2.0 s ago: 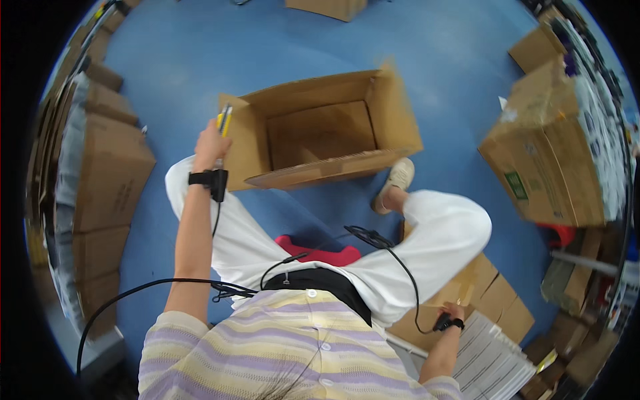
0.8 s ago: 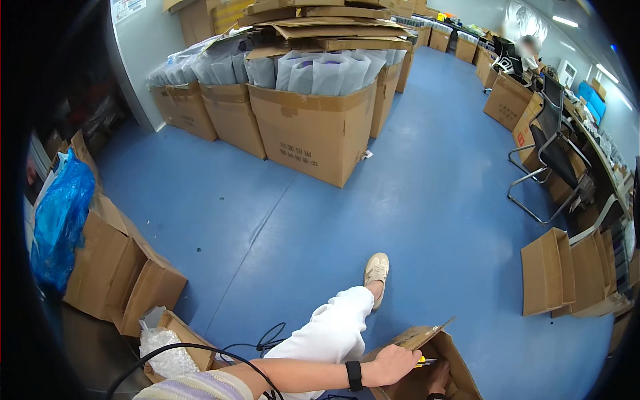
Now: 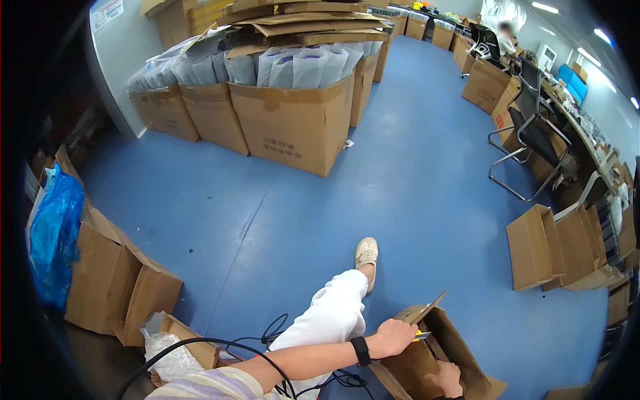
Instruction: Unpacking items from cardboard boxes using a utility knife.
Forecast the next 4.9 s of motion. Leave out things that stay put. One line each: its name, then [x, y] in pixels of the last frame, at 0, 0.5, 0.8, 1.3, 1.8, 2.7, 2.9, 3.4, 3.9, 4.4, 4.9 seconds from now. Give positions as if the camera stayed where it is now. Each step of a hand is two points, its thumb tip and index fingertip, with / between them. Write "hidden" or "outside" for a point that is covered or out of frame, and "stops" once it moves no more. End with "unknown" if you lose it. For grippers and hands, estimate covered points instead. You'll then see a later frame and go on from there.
yellow utility knife: [417, 335] [415, 330] [411, 318] [408, 304] [399, 310] [399, 342] [398, 341] [397, 342] [401, 342] [407, 343] [420, 346]
brown cardboard box: [432, 360] [426, 374] [423, 358] [427, 367] [421, 371] [428, 363] [426, 364] [426, 364] [427, 364] [427, 360] [433, 363]
flat taped cardboard sheet: [420, 368] [436, 373] outside hidden outside outside stops
flat taped cardboard sheet: hidden hidden [415, 356] [415, 356] [415, 356] [400, 357] [396, 357] [396, 354] [398, 353] [405, 371] [421, 374]
left hand: [406, 338]/[407, 333] [405, 332]/[405, 328] [398, 321]/[397, 318] [390, 313]/[400, 306] [382, 318]/[390, 308] [383, 341]/[390, 336] [382, 342]/[390, 336] [380, 343]/[391, 334] [384, 342]/[392, 337] [388, 345]/[396, 337] [404, 349]/[408, 343]
right hand: [425, 377]/[437, 368] [446, 392]/[456, 394] outside unknown

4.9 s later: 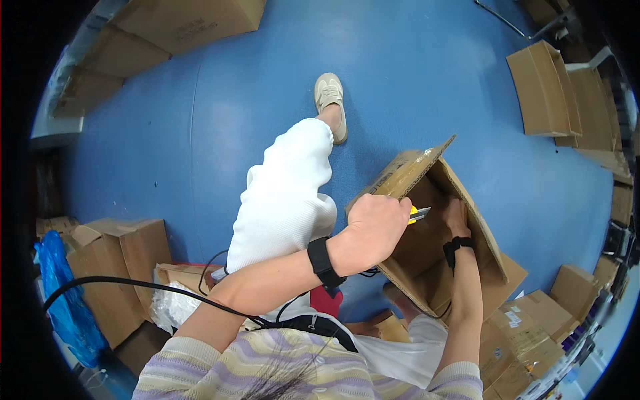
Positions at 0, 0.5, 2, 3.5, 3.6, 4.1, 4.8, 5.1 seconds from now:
yellow utility knife: [413, 215] [377, 216] [400, 195] [414, 175] [461, 237] [453, 328] [489, 397] [486, 287]
brown cardboard box: [435, 232] [424, 228] [418, 243] [451, 265] [469, 310] [469, 310] [482, 277] [439, 244]
flat taped cardboard sheet: [425, 235] [433, 250] [438, 233] [363, 374] [384, 333] stops
left hand: [391, 221]/[394, 212] [392, 229]/[392, 226] [379, 207]/[385, 193] [404, 192]/[422, 165] [460, 258]/[461, 233] [454, 331]/[464, 315] [461, 213]/[464, 200] [348, 143]/[336, 128]
right hand: [444, 202]/[448, 201] [420, 249]/[425, 246] [455, 260]/[464, 262] [361, 387]/[355, 386] outside [450, 336]/[439, 324] [487, 398]/[491, 388] [487, 299]/[481, 289]

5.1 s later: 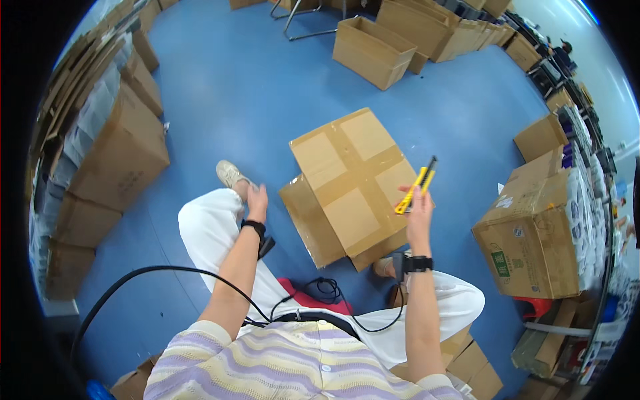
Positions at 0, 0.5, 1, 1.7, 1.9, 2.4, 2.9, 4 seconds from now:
yellow utility knife: [416, 187] [381, 176] [364, 140] [362, 142] [362, 145] [370, 158] [391, 195] [425, 243]
brown cardboard box: [350, 188] [350, 182] [347, 182] [349, 184] [348, 186] [347, 187] [352, 187] [368, 188]
left hand: [275, 185]/[265, 184] [348, 189]/[336, 161] [351, 194]/[338, 166] [352, 195]/[339, 167] [352, 196]/[339, 168] [351, 194]/[339, 167] [350, 193]/[340, 166] [364, 228]/[370, 198]
right hand: [426, 193]/[417, 193] [377, 185]/[376, 182] [367, 145]/[369, 139] [367, 147]/[366, 137] [367, 149]/[366, 140] [375, 161]/[373, 152] [398, 200]/[393, 189] [424, 246]/[432, 241]

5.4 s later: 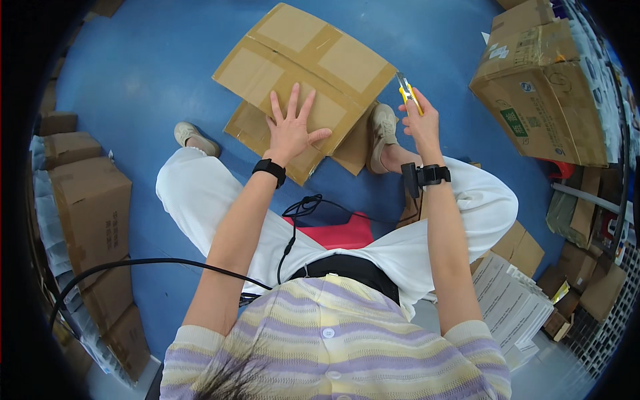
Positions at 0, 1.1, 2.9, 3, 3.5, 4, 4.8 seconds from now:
yellow utility knife: [409, 96] [383, 132] [361, 167] [362, 170] [376, 85] [245, 25] [222, 50]
brown cardboard box: hidden [301, 84] [304, 96] [306, 93] [289, 88] [284, 85] [279, 82]
right hand: [411, 102]/[413, 90] [386, 142]/[388, 125] [362, 175]/[364, 156] [365, 178]/[366, 160] [375, 95]/[376, 82] [250, 27]/[252, 19] [224, 42]/[221, 46]

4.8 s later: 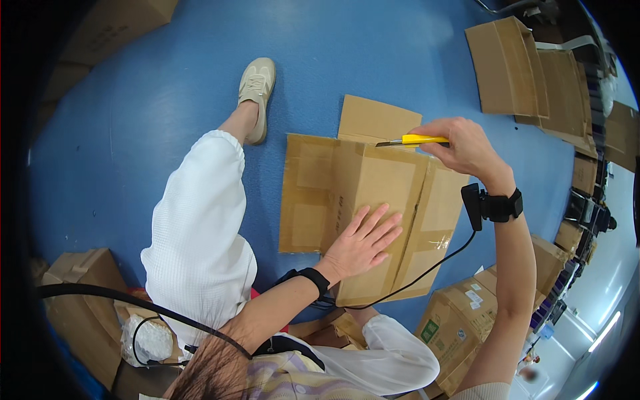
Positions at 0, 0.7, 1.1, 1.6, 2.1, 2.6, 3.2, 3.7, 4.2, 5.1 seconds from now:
yellow utility knife: [415, 140] [413, 135] [422, 138] [452, 149] [466, 165] [412, 206] [500, 237] [470, 252] [477, 251] [384, 221]
brown cardboard box: [385, 215] [387, 216] [384, 215] [388, 218] [388, 221] [387, 227] [407, 231] [383, 231] [362, 236] [320, 213]
left hand: [388, 255]/[401, 227] [388, 256]/[400, 228] [387, 255]/[400, 229] [386, 254]/[399, 229] [384, 253]/[400, 229] [376, 254]/[397, 240] [379, 250]/[399, 241] [392, 264]/[400, 250] [332, 272]/[350, 250] [352, 262]/[363, 248]
right hand: [428, 144]/[420, 135] [428, 140]/[421, 130] [435, 144]/[428, 134] [464, 153]/[458, 145] [458, 180]/[467, 165] [416, 221]/[441, 203] [480, 243]/[481, 236] [458, 258]/[467, 257] [462, 249]/[484, 250] [379, 219]/[375, 214]

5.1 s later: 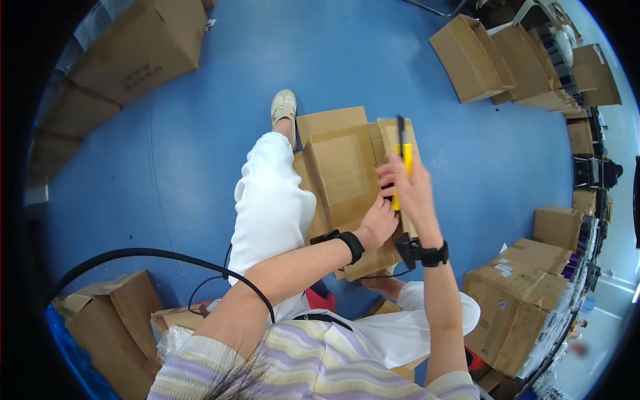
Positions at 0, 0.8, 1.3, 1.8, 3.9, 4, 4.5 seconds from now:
yellow utility knife: [402, 162] [380, 163] [398, 181] [415, 199] [421, 267] [411, 265] [402, 215]
brown cardboard box: [355, 195] [364, 196] [367, 197] [365, 201] [390, 222] [406, 200] [440, 135]
left hand: [388, 230]/[394, 218] [385, 251]/[386, 241] [380, 252]/[382, 242] [370, 246]/[358, 222] [379, 116]/[387, 79] [393, 104]/[389, 69] [334, 73]/[299, 46]
right hand: [398, 159]/[395, 162] [381, 151]/[381, 157] [369, 185]/[370, 191] [412, 199]/[413, 192] [414, 278]/[425, 260] [413, 273]/[426, 248] [404, 228]/[407, 207]

